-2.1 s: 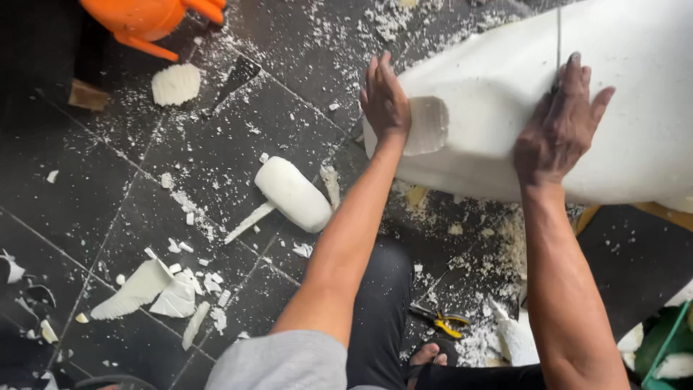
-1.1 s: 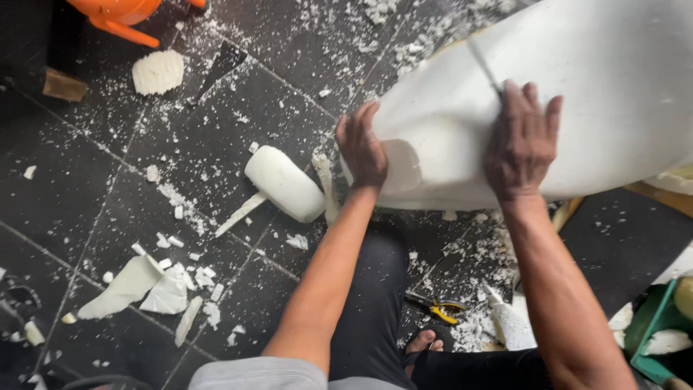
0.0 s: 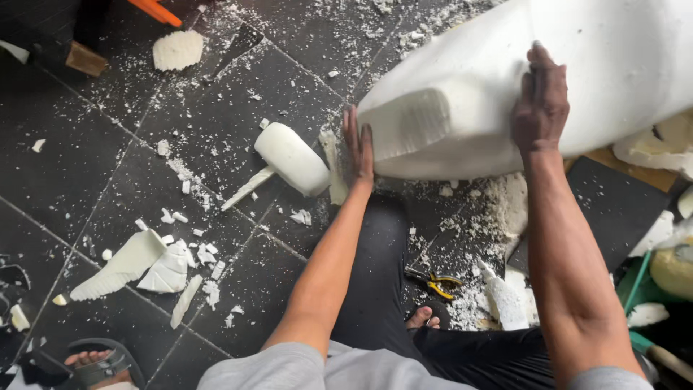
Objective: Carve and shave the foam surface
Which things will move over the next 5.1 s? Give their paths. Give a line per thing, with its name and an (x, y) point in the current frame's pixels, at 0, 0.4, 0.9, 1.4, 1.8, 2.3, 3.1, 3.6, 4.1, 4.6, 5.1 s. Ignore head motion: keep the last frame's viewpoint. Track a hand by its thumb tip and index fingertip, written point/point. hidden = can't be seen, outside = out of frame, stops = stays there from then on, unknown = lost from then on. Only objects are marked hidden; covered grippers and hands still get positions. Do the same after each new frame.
large white foam motorcycle seat: (547, 78) (585, 79) (579, 81) (572, 85) (561, 84) (564, 73) (548, 74) (534, 78) (534, 71) (525, 69) (524, 72)
long black-handled knife: (532, 30) (510, 110) (493, 100) (485, 87) (482, 82) (476, 95) (456, 129) (440, 99) (432, 106) (421, 131) (402, 85)
left hand: (364, 126)/(350, 105) (358, 106)/(354, 105) (357, 85)/(356, 92) (357, 89)/(354, 92) (357, 84)/(363, 88) (358, 83)/(363, 92) (359, 83)/(359, 83) (358, 88)/(360, 91) (360, 82)/(364, 85) stops
right hand: (530, 73)/(538, 45) (507, 187)/(520, 156) (498, 183)/(511, 147) (491, 161)/(501, 121) (488, 144)/(498, 104) (480, 174)/(488, 138) (452, 212)/(466, 180) (447, 152)/(454, 122) (440, 167)/(447, 131) (423, 206)/(438, 173) (411, 156)/(420, 122)

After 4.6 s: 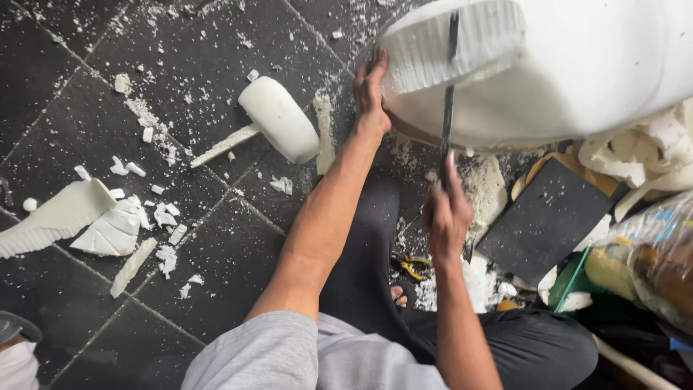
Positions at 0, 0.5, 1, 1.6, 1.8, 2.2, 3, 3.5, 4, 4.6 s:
large white foam motorcycle seat: (558, 63) (556, 65) (564, 54) (557, 62) (559, 55) (560, 69) (583, 69) (574, 55) (566, 59) (558, 61)
long black-handled knife: (448, 108) (438, 57) (423, 113) (409, 71) (408, 128) (403, 150) (499, 65) (490, 59) (484, 52) (467, 90)
curved white foam strip: hidden hidden hidden hidden hidden hidden (388, 209) (385, 193) stops
left hand: (384, 54)/(381, 57) (383, 51)/(380, 54) (388, 48)/(384, 57) (389, 54)/(383, 59) (389, 53)/(386, 62) (361, 48)/(398, 65) (384, 180)/(397, 180) (363, 54)/(368, 64) (364, 65)/(376, 74) (361, 65)/(372, 70)
right hand: (440, 186)/(456, 155) (434, 134)/(446, 100) (420, 191)/(433, 159) (413, 153)/(422, 117) (408, 197)/(418, 167) (417, 226)/(419, 196) (503, 138)/(506, 109) (498, 136)/(500, 111) (489, 130)/(494, 105) (472, 174)/(477, 149)

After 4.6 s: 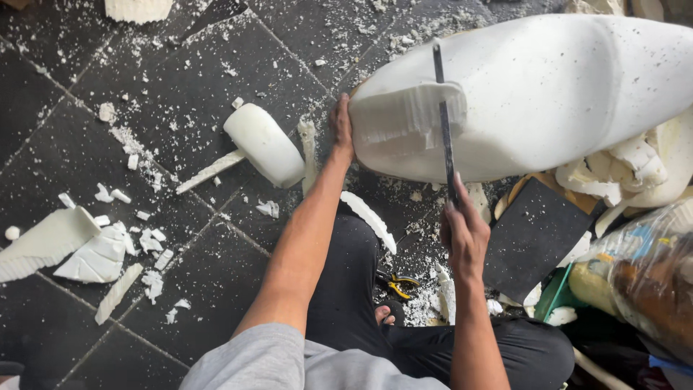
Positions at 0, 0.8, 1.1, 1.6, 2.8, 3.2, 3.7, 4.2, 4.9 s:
large white foam motorcycle seat: (531, 97) (522, 98) (520, 96) (516, 99) (505, 94) (504, 93) (502, 95) (546, 109) (553, 115)
long black-handled knife: (445, 125) (424, 132) (416, 130) (403, 122) (371, 110) (363, 111) (363, 158) (532, 212) (573, 247)
left hand: (345, 96)/(356, 99) (341, 106)/(356, 105) (341, 108)/(352, 100) (344, 112)/(358, 107) (335, 97)/(366, 103) (333, 100)/(359, 98) (326, 97)/(359, 92) (385, 126)/(386, 143) (383, 94)/(373, 67)
right hand: (451, 206)/(456, 180) (432, 205)/(437, 180) (426, 207)/(433, 182) (414, 191)/(419, 166) (384, 164)/(387, 139) (379, 167)/(381, 142) (378, 221)/(380, 192) (501, 304)/(525, 269) (527, 334)/(547, 302)

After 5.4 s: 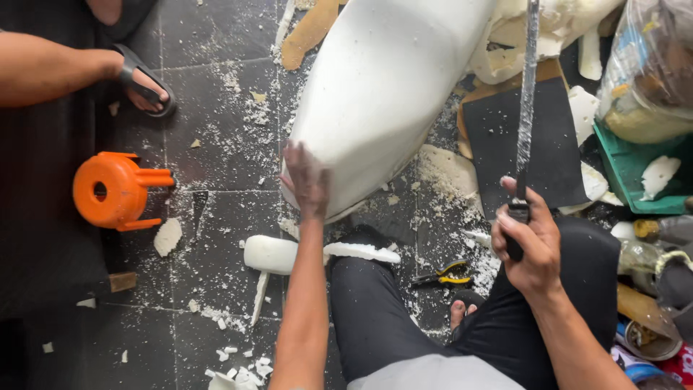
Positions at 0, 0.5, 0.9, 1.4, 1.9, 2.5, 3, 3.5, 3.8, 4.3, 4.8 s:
large white foam motorcycle seat: (390, 81) (400, 71) (359, 104) (334, 148) (295, 153) (310, 131) (294, 144) (308, 126) stops
long black-handled knife: (526, 114) (551, 140) (556, 149) (499, 153) (377, 71) (393, 65) (379, 74) (349, 78) (337, 86) (338, 80) (321, 70)
left hand: (326, 167)/(298, 141) (332, 182)/(313, 157) (270, 192)/(263, 169) (328, 173)/(317, 149) (300, 166)/(283, 151) (341, 99)/(310, 81) (207, 172)/(191, 167) (315, 108)/(289, 93) (311, 113)/(285, 97) (309, 112)/(285, 96) (312, 106)/(284, 94)
right hand: (504, 218)/(506, 182) (529, 231)/(533, 195) (536, 239)/(540, 203) (501, 217)/(499, 186) (388, 123)/(388, 102) (393, 120)/(394, 100) (383, 138)/(390, 115) (381, 122)/(376, 95) (369, 121)/(365, 97) (363, 107)/(357, 87) (343, 80)/(334, 69)

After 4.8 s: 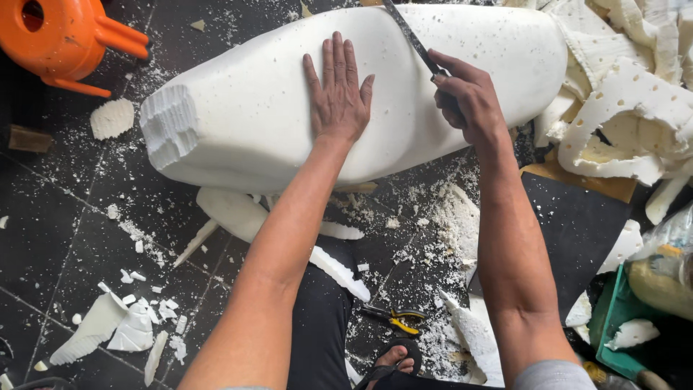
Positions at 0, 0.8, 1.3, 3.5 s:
long black-handled knife: (417, 46) (417, 42) (430, 72) (412, 152)
right hand: (437, 80)/(429, 53) (441, 76)/(432, 50) (451, 114)/(443, 82) (409, 207)/(419, 180)

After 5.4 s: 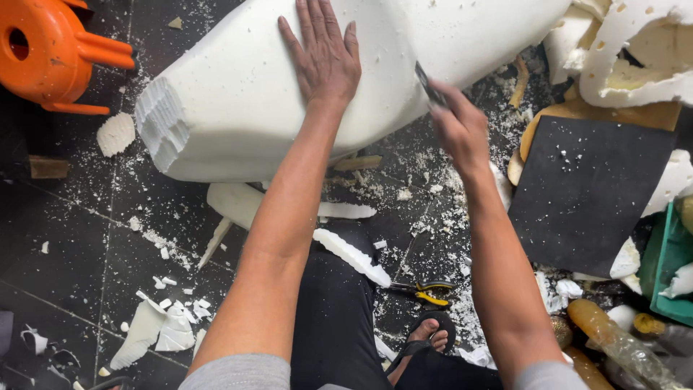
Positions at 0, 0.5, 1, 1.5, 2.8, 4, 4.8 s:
large white foam motorcycle seat: (357, 65) (351, 67) (346, 70) (354, 44) (361, 43) hidden (371, 13)
long black-handled knife: (421, 74) (409, 105) (398, 128) (413, 30) (413, 97) (388, 110) outside
right hand: (436, 103)/(429, 80) (414, 140)/(417, 110) (401, 183)/(418, 151) (422, 46)/(420, 40) (424, 126)/(430, 105) (393, 160)/(391, 157) (410, 21)/(409, 19)

